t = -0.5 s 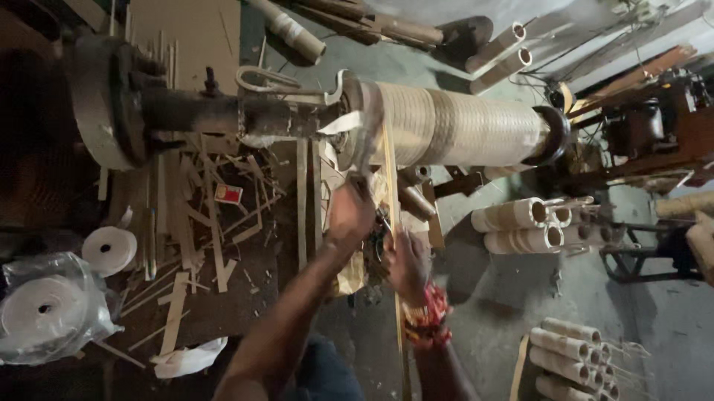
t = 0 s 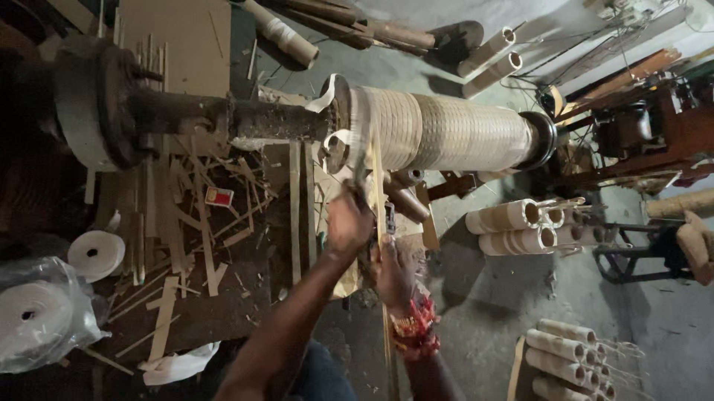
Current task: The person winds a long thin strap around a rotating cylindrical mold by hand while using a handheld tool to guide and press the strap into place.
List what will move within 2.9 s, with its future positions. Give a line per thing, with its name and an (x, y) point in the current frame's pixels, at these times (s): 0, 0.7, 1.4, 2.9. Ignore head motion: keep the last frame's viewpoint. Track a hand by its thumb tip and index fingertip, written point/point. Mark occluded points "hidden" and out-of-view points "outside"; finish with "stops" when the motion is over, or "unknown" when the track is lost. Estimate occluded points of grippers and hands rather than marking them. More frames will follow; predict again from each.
flat metal hand tool: (358, 147) (331, 150) (305, 168) (334, 137)
long thin tan strap: (379, 212) (381, 218) (378, 210) (378, 196)
left hand: (360, 183)/(359, 180) (345, 191)/(333, 178) (319, 208)/(319, 207) (345, 182)/(347, 188)
right hand: (391, 235)/(378, 253) (388, 232)/(375, 253) (383, 226)/(373, 247) (384, 201)/(374, 223)

